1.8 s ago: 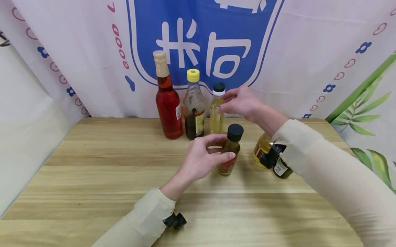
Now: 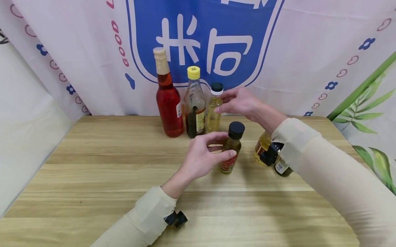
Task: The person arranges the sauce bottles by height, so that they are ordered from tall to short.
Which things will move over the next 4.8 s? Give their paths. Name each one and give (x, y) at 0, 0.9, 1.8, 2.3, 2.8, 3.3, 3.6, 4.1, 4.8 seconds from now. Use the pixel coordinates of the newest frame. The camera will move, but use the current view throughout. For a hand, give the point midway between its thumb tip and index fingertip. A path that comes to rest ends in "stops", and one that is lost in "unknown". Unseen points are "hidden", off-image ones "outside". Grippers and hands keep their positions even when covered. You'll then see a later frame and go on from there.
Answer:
right hand: (210, 105) (230, 91) (294, 126) (295, 145) (290, 151) stops

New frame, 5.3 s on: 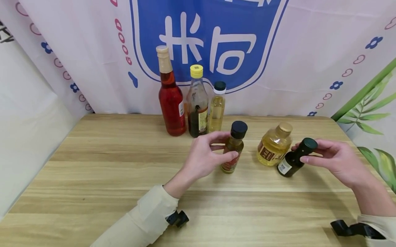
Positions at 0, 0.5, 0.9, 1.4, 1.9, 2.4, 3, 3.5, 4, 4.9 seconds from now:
red-labeled oil bottle with black cap: (233, 148) (233, 148) (233, 148) (232, 146) (235, 133) (236, 122) (237, 118) stops
left hand: (229, 144) (228, 145) (228, 145) (228, 142) (231, 128) (233, 118) (233, 114) (230, 113) stops

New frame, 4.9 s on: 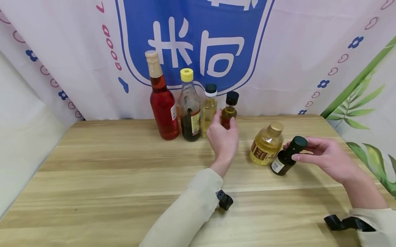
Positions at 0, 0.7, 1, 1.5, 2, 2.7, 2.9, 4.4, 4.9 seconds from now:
left hand: (222, 113) (222, 113) (233, 115) (263, 128) (265, 135) (264, 136) (264, 136) (262, 139) (261, 141)

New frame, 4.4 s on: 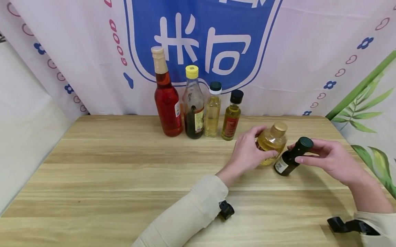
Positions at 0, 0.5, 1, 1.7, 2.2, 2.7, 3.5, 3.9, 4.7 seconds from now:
squat yellow oil bottle with gold cap: (271, 143) (271, 143) (271, 143) (258, 128) (256, 123) stops
left hand: (265, 139) (264, 140) (265, 140) (254, 126) (252, 121) stops

